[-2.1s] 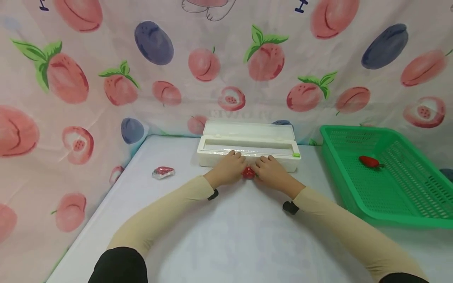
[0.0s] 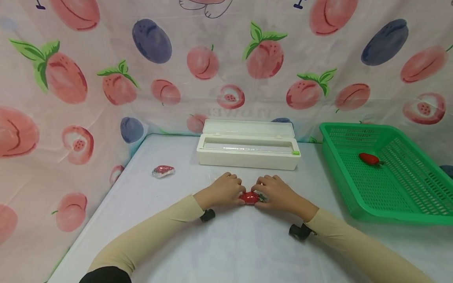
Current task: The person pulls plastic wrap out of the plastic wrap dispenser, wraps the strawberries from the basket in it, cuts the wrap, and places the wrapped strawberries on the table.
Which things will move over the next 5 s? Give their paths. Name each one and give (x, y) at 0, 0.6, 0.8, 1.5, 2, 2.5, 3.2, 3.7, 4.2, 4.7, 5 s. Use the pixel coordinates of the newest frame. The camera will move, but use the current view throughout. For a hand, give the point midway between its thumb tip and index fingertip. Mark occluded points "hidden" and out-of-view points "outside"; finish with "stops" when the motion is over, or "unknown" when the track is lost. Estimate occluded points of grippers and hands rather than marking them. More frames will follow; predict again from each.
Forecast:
red strawberry in plastic wrap: (250, 197) (251, 192) (251, 191) (249, 187) (250, 186) stops
left hand: (246, 198) (249, 192) (248, 191) (245, 188) (246, 188) (246, 188) (246, 184) (246, 184) (248, 184) (246, 181) (244, 181)
right hand: (254, 198) (255, 193) (255, 191) (254, 188) (254, 187) (253, 186) (253, 183) (254, 183) (254, 185) stops

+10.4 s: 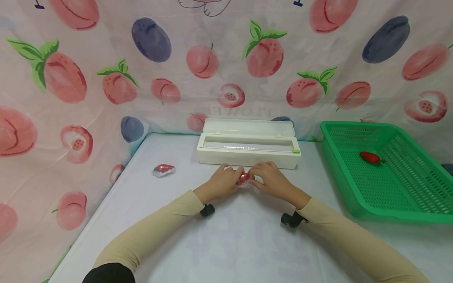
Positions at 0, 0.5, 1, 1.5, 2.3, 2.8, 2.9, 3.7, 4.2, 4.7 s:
red strawberry in plastic wrap: (244, 178) (246, 177) (248, 179) (247, 180) (247, 180) (245, 181) (245, 181) (236, 181) (223, 179) (203, 174)
left hand: (243, 180) (246, 179) (248, 178) (245, 181) (246, 181) (244, 183) (243, 184) (232, 182) (220, 181) (200, 177)
right hand: (250, 181) (250, 179) (250, 180) (255, 182) (248, 182) (248, 183) (248, 183) (247, 183) (233, 181) (207, 174)

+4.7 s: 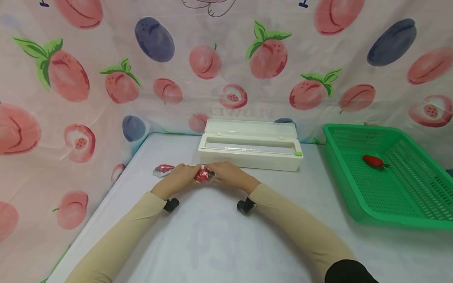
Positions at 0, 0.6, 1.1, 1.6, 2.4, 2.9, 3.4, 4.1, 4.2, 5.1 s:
red strawberry in plastic wrap: (204, 175) (186, 177) (179, 178) (174, 176) (173, 179) stops
red strawberry in plastic wrap: (163, 170) hidden hidden (165, 163) (175, 160) (175, 160) (176, 160) (165, 167) stops
left hand: (201, 178) (185, 179) (178, 179) (173, 178) (171, 181) (172, 164) (175, 159) (167, 170) (167, 170) (205, 145)
right hand: (208, 175) (194, 175) (186, 174) (181, 172) (180, 176) (181, 177) (182, 176) (187, 175) (189, 173) (248, 146)

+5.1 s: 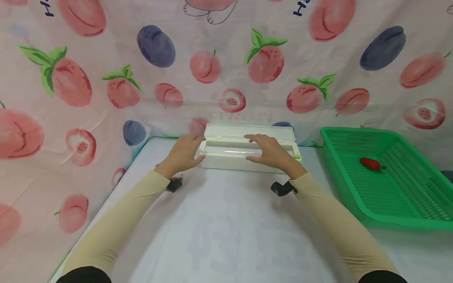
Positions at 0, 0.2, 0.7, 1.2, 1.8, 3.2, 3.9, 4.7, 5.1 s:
clear plastic wrap sheet: hidden hidden (248, 153) (249, 153) (249, 152) (250, 147) (248, 144) stops
left hand: (205, 148) (221, 151) (224, 157) (223, 155) (225, 153) (220, 145) (208, 140) (205, 139) (203, 135)
right hand: (247, 148) (260, 151) (278, 160) (277, 160) (275, 158) (282, 147) (286, 148) (291, 141) (292, 136)

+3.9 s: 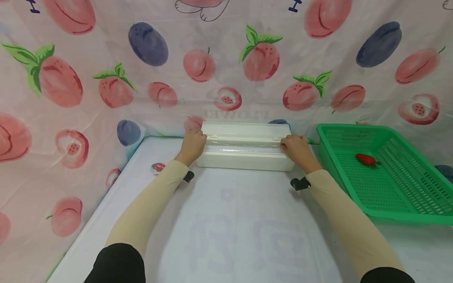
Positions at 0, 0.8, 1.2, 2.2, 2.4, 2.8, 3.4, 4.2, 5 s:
clear plastic wrap sheet: (244, 143) (244, 142) (244, 140) (245, 137) (245, 137) (245, 137) (246, 137) (247, 142) (247, 179)
left hand: (204, 139) (201, 139) (199, 135) (197, 128) (197, 127) (195, 125) (192, 123) (189, 131) (197, 193)
right hand: (282, 146) (287, 139) (289, 134) (293, 125) (294, 124) (298, 122) (302, 121) (307, 128) (298, 200)

